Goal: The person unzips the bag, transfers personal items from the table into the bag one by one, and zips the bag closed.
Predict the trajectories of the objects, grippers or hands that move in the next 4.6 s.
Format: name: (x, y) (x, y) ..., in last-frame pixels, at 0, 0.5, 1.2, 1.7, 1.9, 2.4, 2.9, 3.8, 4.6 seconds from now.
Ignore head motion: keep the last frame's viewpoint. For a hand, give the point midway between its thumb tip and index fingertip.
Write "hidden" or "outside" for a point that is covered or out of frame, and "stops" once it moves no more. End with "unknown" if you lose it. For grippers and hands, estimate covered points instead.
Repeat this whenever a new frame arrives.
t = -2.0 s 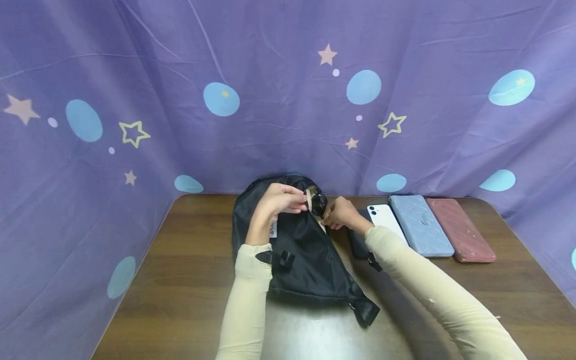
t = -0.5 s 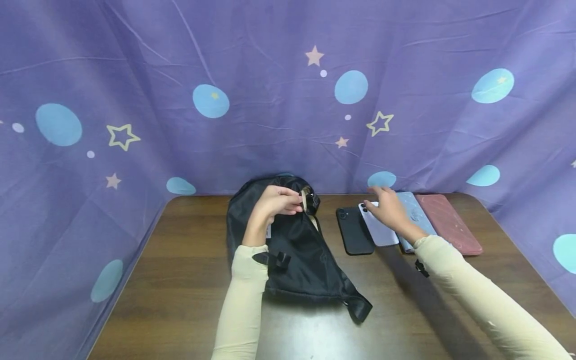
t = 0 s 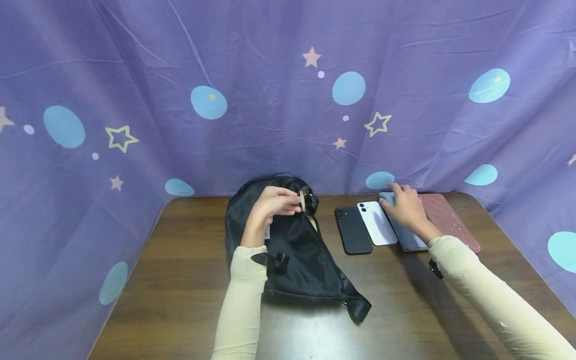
right hand: (379, 192) (395, 189) (364, 204) (360, 217) (358, 217) (348, 226) (344, 228) (339, 226) (338, 224)

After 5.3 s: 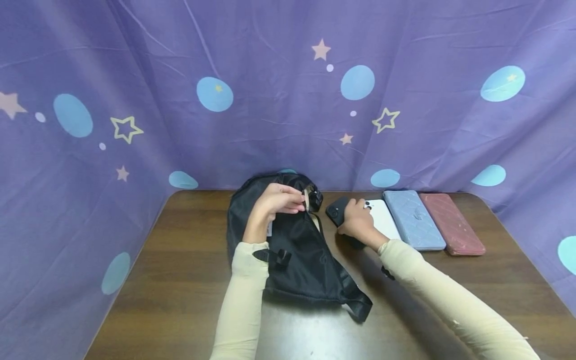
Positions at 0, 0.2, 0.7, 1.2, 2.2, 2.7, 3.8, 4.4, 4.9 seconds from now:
black smartphone: (347, 221) (347, 221) (347, 220) (347, 222) (351, 226) (350, 225) (345, 208) (332, 221) (326, 237)
right hand: (340, 220) (340, 219) (339, 214) (341, 218) (352, 216) (350, 215) (350, 202) (333, 214) (322, 229)

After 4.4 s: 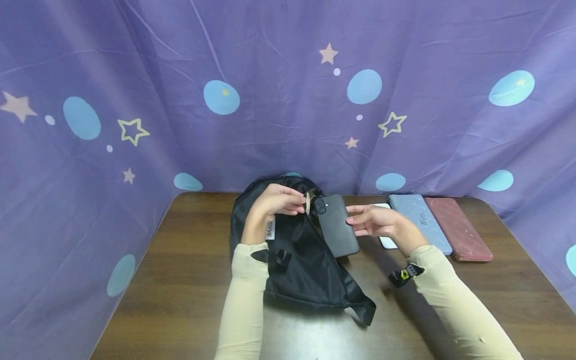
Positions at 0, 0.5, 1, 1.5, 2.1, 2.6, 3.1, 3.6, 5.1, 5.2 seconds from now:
black smartphone: (337, 225) (331, 240) (324, 239) (321, 231) (319, 227) hidden hidden hidden hidden hidden
right hand: (338, 217) (327, 232) (313, 237) (313, 226) (312, 222) (308, 224) (302, 224) (301, 228) (298, 222) (298, 221)

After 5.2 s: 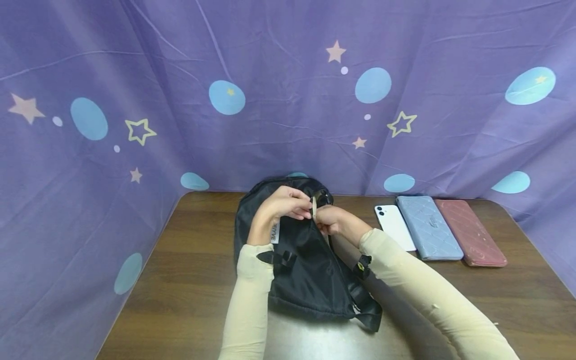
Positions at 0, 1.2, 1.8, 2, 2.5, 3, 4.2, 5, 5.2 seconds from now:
left hand: (306, 206) (301, 206) (297, 206) (294, 207) (291, 208) (282, 207) stops
right hand: (303, 223) (301, 227) (305, 231) (306, 231) (310, 221) (331, 205) (373, 217) (368, 214) (366, 215)

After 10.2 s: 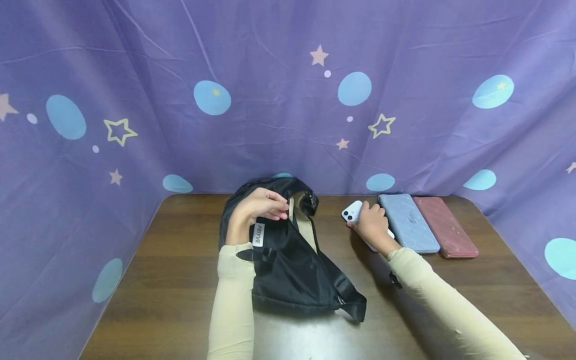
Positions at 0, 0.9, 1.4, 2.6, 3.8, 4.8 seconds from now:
white smartphone: (367, 225) (368, 228) (366, 232) (345, 224) (317, 237) (308, 238)
right hand: (351, 217) (360, 220) (362, 223) (345, 215) (315, 227) (305, 230)

